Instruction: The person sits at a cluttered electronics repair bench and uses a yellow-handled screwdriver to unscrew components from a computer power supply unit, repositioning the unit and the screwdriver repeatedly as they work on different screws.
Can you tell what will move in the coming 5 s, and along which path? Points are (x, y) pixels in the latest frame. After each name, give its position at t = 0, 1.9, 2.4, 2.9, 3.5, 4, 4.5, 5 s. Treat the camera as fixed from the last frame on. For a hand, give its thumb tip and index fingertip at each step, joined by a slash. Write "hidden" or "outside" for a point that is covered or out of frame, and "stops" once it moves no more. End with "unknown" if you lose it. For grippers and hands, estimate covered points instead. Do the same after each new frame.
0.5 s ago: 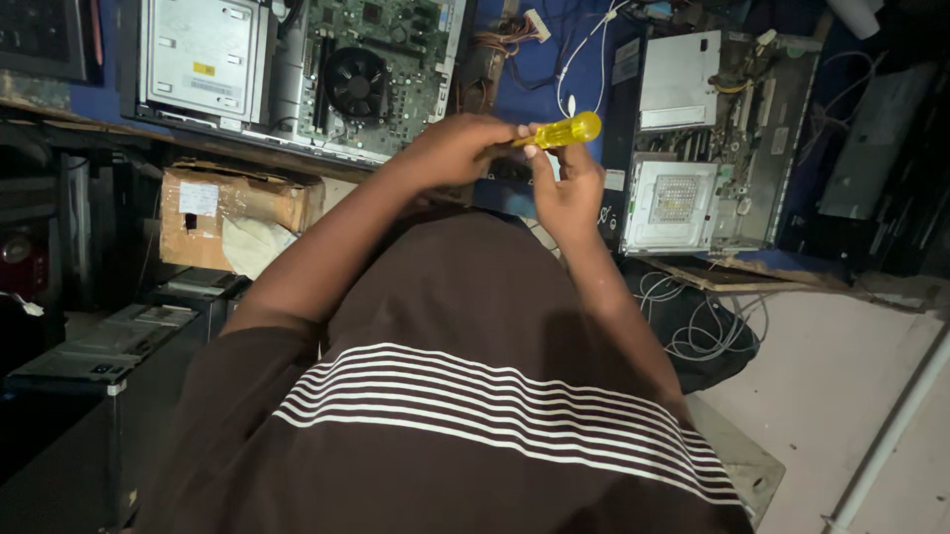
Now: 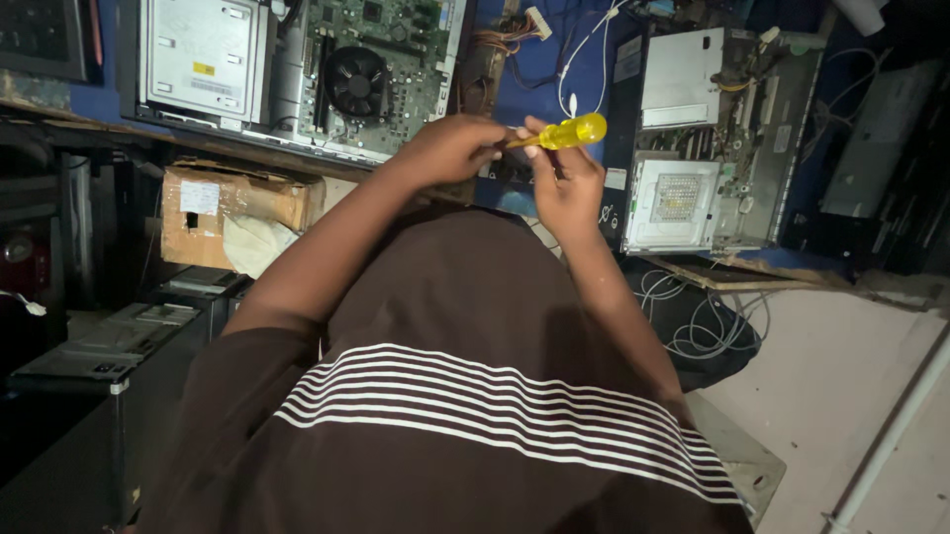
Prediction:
yellow-handled screwdriver: (549, 138) (648, 185) (663, 206) (682, 193) (701, 207) (675, 186) (669, 178) (652, 163)
left hand: (501, 158)/(509, 142) (437, 12)/(453, 11) unknown
right hand: (530, 147)/(532, 126) (603, 185)/(612, 166) (624, 202)/(634, 185) (643, 188)/(653, 177) (703, 203)/(738, 198) (674, 184)/(698, 178) (666, 176)/(680, 170) (642, 169)/(643, 157)

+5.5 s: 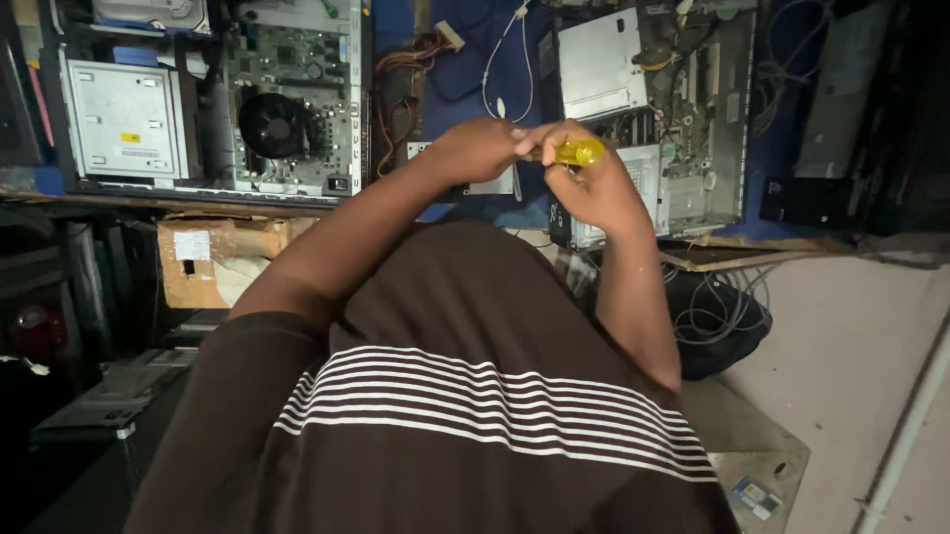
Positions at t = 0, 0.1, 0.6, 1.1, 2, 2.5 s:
left hand: (517, 157)/(528, 154) (522, 157)/(526, 154) (526, 157)/(532, 144) (539, 168)/(548, 158) (543, 163)/(549, 149) (549, 155)/(532, 131)
right hand: (548, 165)/(548, 157) (547, 165)/(548, 158) (619, 132)/(578, 131) (590, 151)/(608, 173) (644, 121)/(571, 150) (560, 140)/(589, 123)

